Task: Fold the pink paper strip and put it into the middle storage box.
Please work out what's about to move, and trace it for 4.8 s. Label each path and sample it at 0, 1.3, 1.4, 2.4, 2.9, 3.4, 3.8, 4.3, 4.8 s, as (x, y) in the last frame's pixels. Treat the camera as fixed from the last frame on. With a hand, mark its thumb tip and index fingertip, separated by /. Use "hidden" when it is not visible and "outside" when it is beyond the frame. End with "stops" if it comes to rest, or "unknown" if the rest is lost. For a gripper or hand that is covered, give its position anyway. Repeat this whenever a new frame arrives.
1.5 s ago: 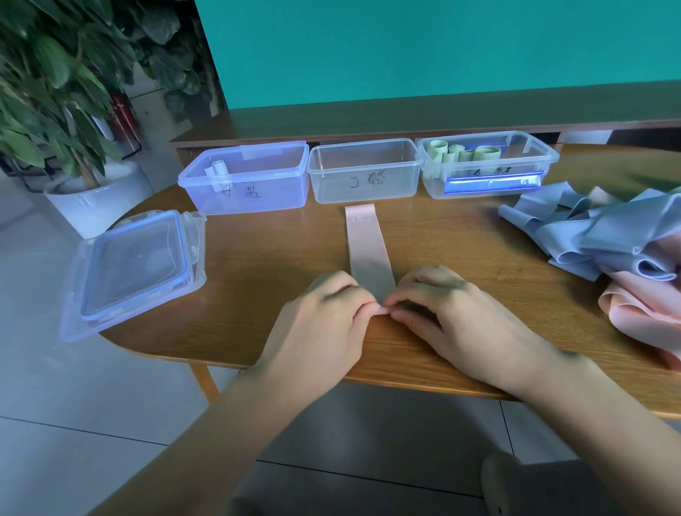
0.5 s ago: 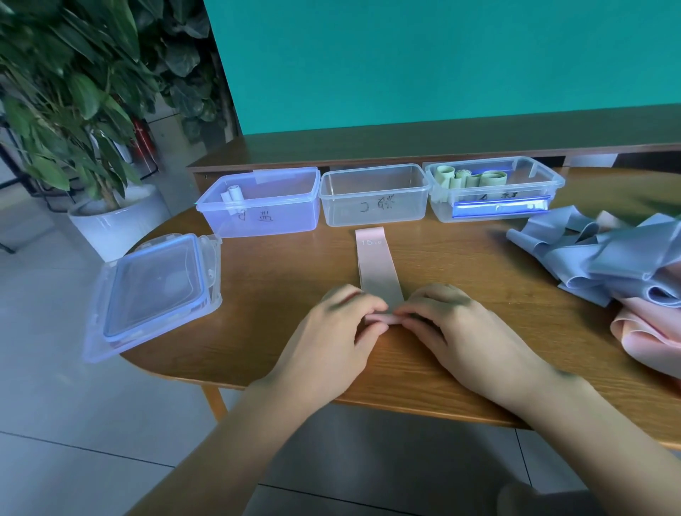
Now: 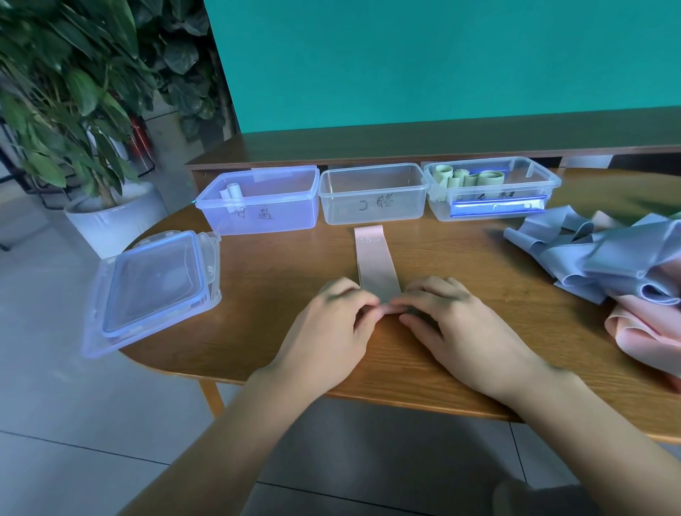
pink paper strip: (377, 271) (375, 263) (375, 262) (375, 253) (374, 249) (373, 244) (372, 240) stops
left hand: (380, 304)/(378, 300) (362, 293)/(372, 273) (361, 293)/(382, 276) (374, 279)/(371, 255) (370, 270)/(372, 250) (367, 261)/(370, 244) (365, 256)/(368, 237) (365, 248)/(369, 230) (361, 243)/(370, 225)
right hand: (405, 316)/(386, 305) (391, 308)/(378, 285) (391, 306)/(380, 281) (394, 281)/(375, 264) (391, 275)/(378, 255) (391, 266)/(371, 254) (389, 262)/(372, 246) (386, 253)/(368, 240) (385, 247)/(367, 224)

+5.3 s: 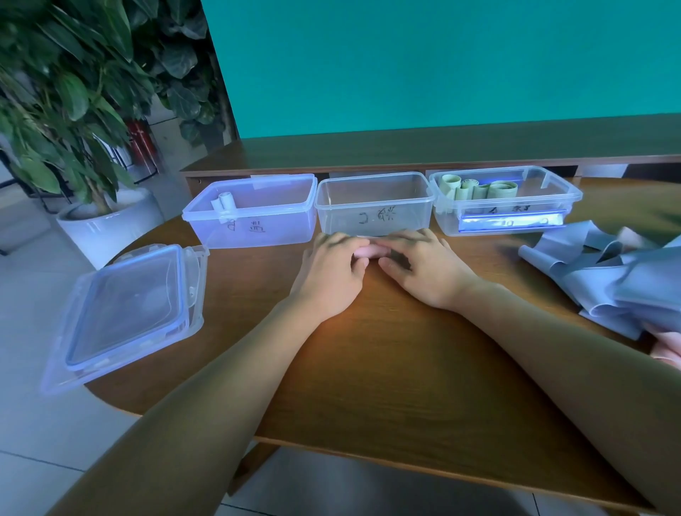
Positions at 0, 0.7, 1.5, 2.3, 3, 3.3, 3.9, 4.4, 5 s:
pink paper strip: (371, 251) (369, 244) (371, 252) (371, 247) (363, 216) (350, 170) (337, 199) (329, 200) (331, 198)
left hand: (362, 254)/(379, 239) (360, 251)/(360, 234) (374, 257)/(371, 244) (372, 252)/(379, 233) (362, 222)/(356, 206) (336, 205)/(317, 184) (334, 208)/(323, 194) stops
right hand: (383, 255)/(371, 234) (383, 248)/(375, 231) (386, 245)/(373, 242) (382, 246)/(376, 241) (373, 213)/(370, 208) (354, 156)/(356, 168) (334, 190)/(342, 192) (326, 190)/(331, 190) (338, 196)/(336, 188)

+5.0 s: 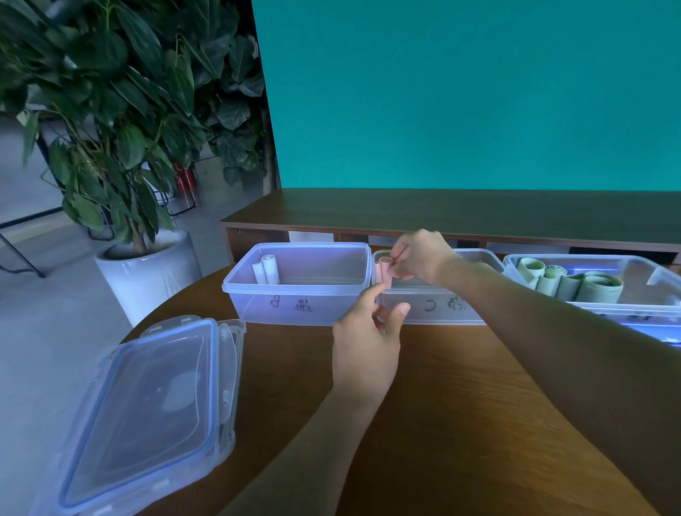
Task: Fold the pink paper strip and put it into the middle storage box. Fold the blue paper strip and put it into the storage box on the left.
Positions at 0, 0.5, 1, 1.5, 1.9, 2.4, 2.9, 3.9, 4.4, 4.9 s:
blue paper strip: hidden hidden outside outside outside outside outside (458, 367) (495, 338) (461, 395)
left hand: (402, 301)/(385, 277) (400, 298)/(384, 277) (504, 364)/(486, 336) outside outside outside unknown
right hand: (394, 272)/(392, 263) (439, 262)/(441, 250) outside outside outside unknown

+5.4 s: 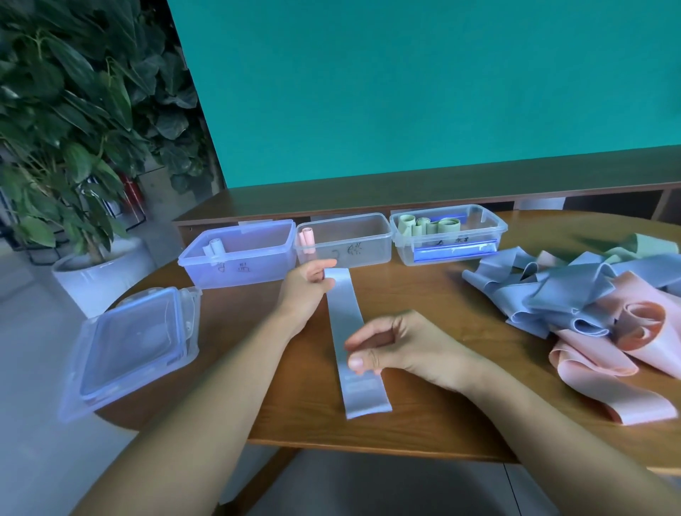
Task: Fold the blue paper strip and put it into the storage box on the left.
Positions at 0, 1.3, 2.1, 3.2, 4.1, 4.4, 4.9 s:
blue paper strip: (349, 332) (344, 349) (344, 348) (344, 344) stops
left hand: (333, 283)/(337, 261) (356, 409)/(350, 410) (352, 403)/(362, 406) (359, 395)/(349, 401) (356, 390)/(355, 394) (362, 400)/(361, 395) (355, 380)/(353, 378)
right hand: (352, 362)/(347, 347) (378, 406)/(383, 409) (378, 405)/(370, 407) (375, 400)/(386, 400) (373, 388)/(384, 390) (371, 384)/(382, 384) (372, 388)/(372, 387)

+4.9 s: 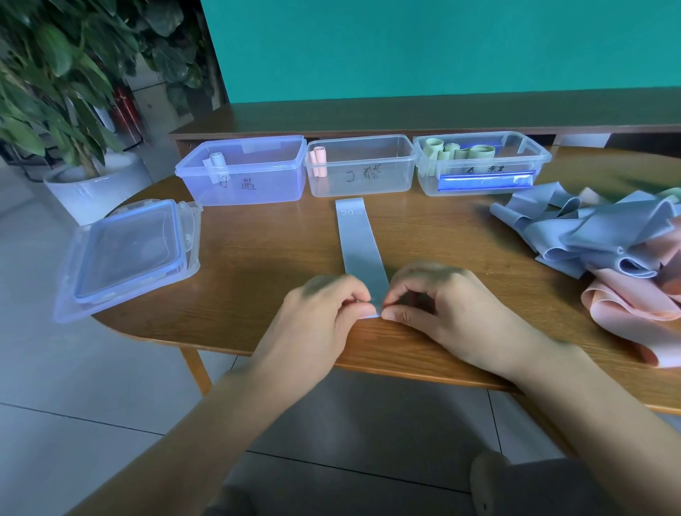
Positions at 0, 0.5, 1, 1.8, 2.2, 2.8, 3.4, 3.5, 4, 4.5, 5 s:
blue paper strip: (361, 256) (360, 254) (359, 250) (358, 246) (358, 257) (362, 272) (357, 267) (358, 267) (360, 263) (358, 260) (364, 272)
left hand: (369, 302)/(366, 301) (370, 300)/(365, 302) (365, 299)/(365, 293) (359, 288)/(366, 271) (361, 298)/(361, 297) (365, 321)/(358, 309) (365, 312)/(363, 288) (365, 313)/(364, 297) (362, 298)/(360, 292) (361, 293)/(362, 283) (360, 307)/(360, 302)
right hand: (386, 312)/(386, 311) (388, 302)/(379, 296) (384, 302)/(372, 293) (380, 287)/(367, 278) (388, 298)/(382, 284) (391, 307)/(389, 311) (383, 310)/(378, 304) (383, 305)/(375, 301) (387, 303)/(375, 290) (380, 295)/(368, 281) (388, 308)/(385, 297)

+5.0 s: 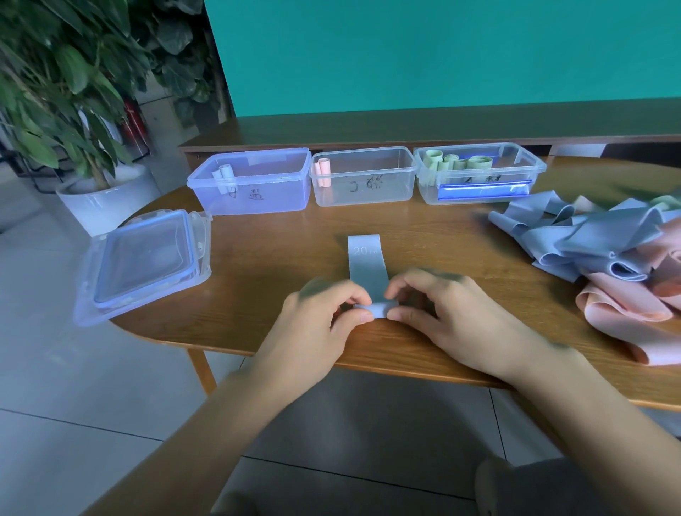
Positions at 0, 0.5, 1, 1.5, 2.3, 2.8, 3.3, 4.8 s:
left hand: (365, 310)/(365, 306) (369, 307)/(367, 297) (367, 301)/(367, 294) (370, 297)/(364, 272) (362, 305)/(365, 297) (355, 286)/(362, 282) (362, 294)/(367, 276) (366, 289)/(363, 262)
right hand: (391, 311)/(389, 301) (387, 311)/(382, 305) (386, 299)/(378, 290) (383, 299)/(373, 278) (390, 304)/(390, 300) (387, 298)/(382, 285) (386, 297)/(376, 278) (389, 288)/(381, 270)

